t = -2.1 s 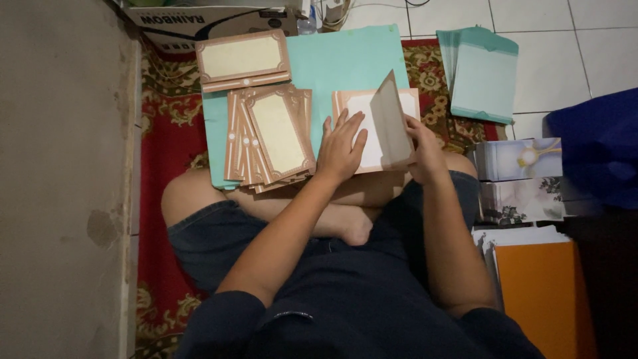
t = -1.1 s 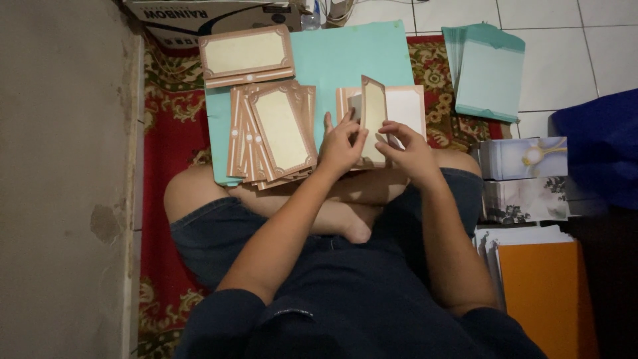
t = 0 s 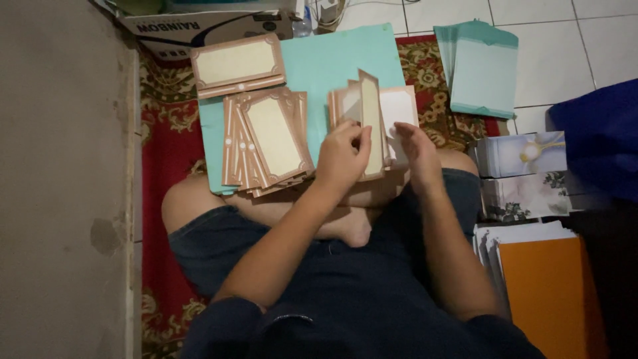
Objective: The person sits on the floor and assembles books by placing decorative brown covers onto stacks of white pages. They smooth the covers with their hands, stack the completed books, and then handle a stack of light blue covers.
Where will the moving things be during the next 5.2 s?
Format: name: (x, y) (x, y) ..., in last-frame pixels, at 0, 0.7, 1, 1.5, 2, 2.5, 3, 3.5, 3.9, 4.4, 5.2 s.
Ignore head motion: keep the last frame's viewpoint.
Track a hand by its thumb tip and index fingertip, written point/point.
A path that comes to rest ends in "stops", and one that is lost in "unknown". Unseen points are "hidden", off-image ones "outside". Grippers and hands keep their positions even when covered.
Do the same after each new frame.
brown and cream folding card: (367, 126) (357, 129) stops
left hand: (370, 128)/(362, 151) (369, 126)/(373, 102) (367, 123)/(370, 99) (367, 124)/(369, 98) (369, 123)/(369, 98) (373, 125)/(375, 102) (380, 116)/(382, 91) (377, 118)/(379, 91) (373, 133)/(376, 109) (379, 125)/(379, 99) (378, 133)/(378, 106)
right hand: (412, 135)/(398, 122) (381, 144)/(372, 118) (383, 148)/(374, 119) (383, 129)/(371, 100) (383, 121)/(372, 96) (382, 139)/(377, 110) (385, 159)/(384, 128) (385, 152)/(383, 122) (382, 124)/(380, 94) (383, 142)/(381, 111) (384, 133)/(378, 101)

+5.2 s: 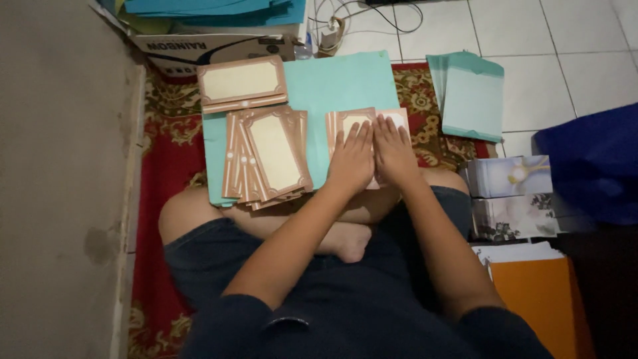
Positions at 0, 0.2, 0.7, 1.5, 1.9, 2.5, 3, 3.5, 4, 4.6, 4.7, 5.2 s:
brown and cream folding card: (353, 149) (354, 151) (352, 150) (289, 135) (266, 153) (266, 153) (266, 153) (266, 153) (266, 153) (266, 153) (266, 153) hidden
brown and cream folding card: hidden hidden hidden (359, 150) (360, 149) (350, 148) (350, 147) (350, 149) (348, 149) (350, 151) (348, 152) (287, 161)
left hand: (371, 152)/(372, 127) (372, 145)/(369, 119) (376, 173)/(373, 145) (304, 181)/(313, 161) (330, 187)/(326, 184) (356, 145)/(354, 123) (358, 143)/(353, 121) (366, 131)/(350, 108) (367, 131)/(366, 113) (369, 168)/(369, 142) (373, 187)/(370, 155) (320, 192)/(325, 171)
right hand: (377, 152)/(372, 123) (380, 175)/(373, 147) (376, 148)/(368, 124) (379, 139)/(376, 126) (371, 164)/(389, 148) (374, 166)/(361, 141) (375, 173)/(364, 142) (373, 165)/(369, 139) (375, 153)/(368, 127) (371, 133)/(363, 112) (375, 134)/(367, 112) (385, 141)/(396, 123)

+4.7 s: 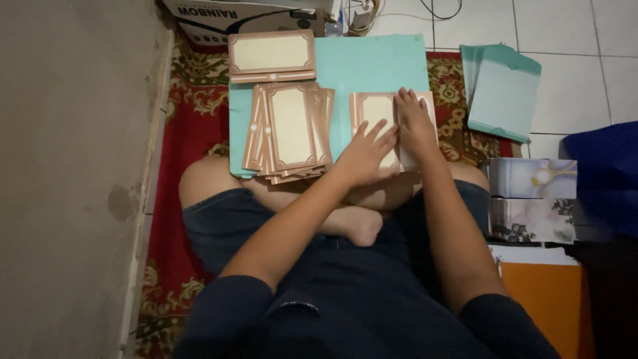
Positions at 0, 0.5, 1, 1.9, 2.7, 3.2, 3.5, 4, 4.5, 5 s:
brown and cream folding card: (375, 132) (322, 127) (277, 124) stops
brown and cream folding card: (399, 132) (399, 132) (399, 132) (371, 133) (371, 133) (370, 134) (372, 131) (374, 131) (376, 131) (315, 123)
left hand: (396, 170)/(396, 137) (345, 167)/(353, 146) (374, 158)/(379, 139) (382, 137)/(384, 112) (379, 139)/(382, 111) (390, 120)/(390, 94) (384, 138)/(381, 113) (396, 174)/(386, 131) (383, 169)/(394, 136) (328, 175)/(312, 127)
right hand: (402, 117)/(397, 94) (413, 125)/(426, 107) (418, 145)/(447, 137) (397, 153)/(386, 126) (393, 127)/(389, 98) (395, 150)/(396, 124) (393, 122)/(385, 95) (394, 123)/(385, 97) (415, 161)/(412, 144) (339, 129)/(339, 125)

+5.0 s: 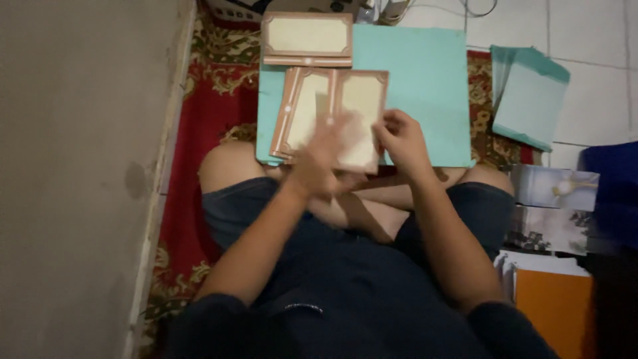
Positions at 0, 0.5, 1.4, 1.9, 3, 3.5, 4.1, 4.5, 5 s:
brown and cream folding card: (357, 120) (332, 117) (305, 109) hidden hidden hidden hidden hidden hidden
pile of folded brown and cream cards: (311, 117) (314, 121) (313, 109) (376, 120) (386, 124) stops
left hand: (366, 175)/(357, 124) (277, 98)/(257, 98) (298, 117)/(273, 106) (344, 140)/(325, 90) (353, 134)/(354, 90) (351, 141)/(342, 92) (348, 135)/(348, 115) (341, 134)/(350, 118) (338, 132)/(345, 119)
right hand: (376, 127)/(375, 122) (347, 118)/(356, 105) (356, 135)/(351, 118) (409, 143)/(414, 119) (409, 143)/(426, 100) (415, 146)/(426, 112) (403, 141)/(422, 107) (360, 130)/(356, 109) (410, 136)/(414, 124)

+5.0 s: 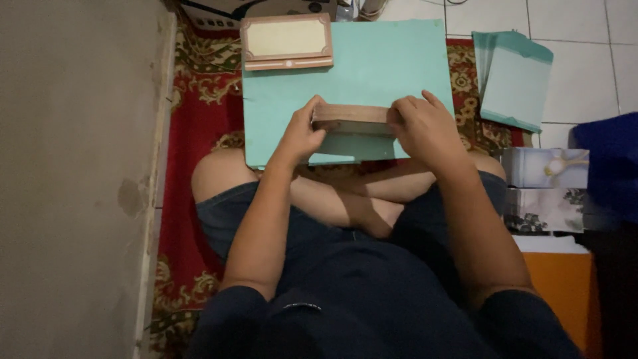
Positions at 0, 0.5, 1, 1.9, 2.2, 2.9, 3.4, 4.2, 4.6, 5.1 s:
pile of folded brown and cream cards: (364, 119) (344, 38) (296, 32) (279, 41) (256, 58) (378, 109) (379, 116) (375, 125) stops
neat stack of brown and cream cards: (287, 41) (287, 41) (284, 45) (280, 53) (257, 67) (377, 86) (380, 95) (375, 106) stops
left hand: (321, 130)/(326, 116) (275, 98)/(262, 94) (269, 51)/(253, 37) (258, 44)/(234, 32) (243, 63)/(225, 60) (331, 124)/(325, 83) (355, 126)/(331, 74) (347, 134)/(328, 82) (344, 128)/(340, 107) (348, 135)/(338, 91)
right hand: (392, 128)/(394, 115) (363, 49)/(370, 59) (343, 43)/(350, 30) (309, 47)/(317, 40) (290, 66)/(298, 49) (403, 115)/(416, 88) (402, 130)/(425, 85) (407, 136)/(415, 96) (407, 136)/(413, 109) (408, 124)/(444, 69)

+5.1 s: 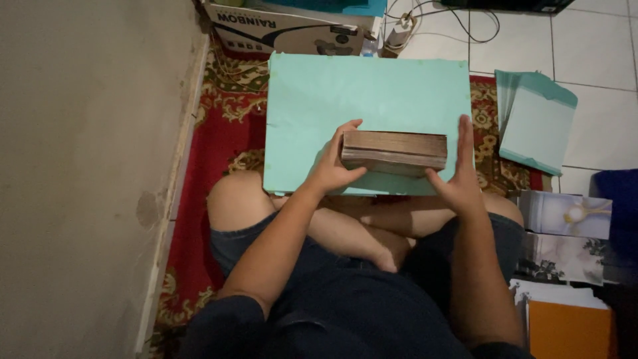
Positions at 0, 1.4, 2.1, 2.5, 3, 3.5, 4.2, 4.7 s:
pile of folded brown and cream cards: (394, 161) (392, 161) (393, 160) (391, 159) (391, 160) (398, 162) (444, 200) (468, 196)
neat stack of brown and cream cards: (395, 143) (393, 146) (394, 144) (391, 144) (393, 146) (400, 148) (445, 193) (468, 194)
left hand: (366, 169)/(360, 127) (366, 170)/(358, 133) (366, 174)/(364, 124) (363, 171)/(361, 129) (373, 165)/(359, 140) (366, 163)/(360, 145) (390, 193)/(375, 190) (428, 193)/(417, 189)
right hand: (427, 164)/(468, 116) (411, 175)/(424, 140) (345, 175)/(348, 136) (397, 173)/(402, 136) (419, 173)/(427, 151) (426, 174)/(433, 157) (511, 285)/(492, 221) (456, 220)/(478, 206)

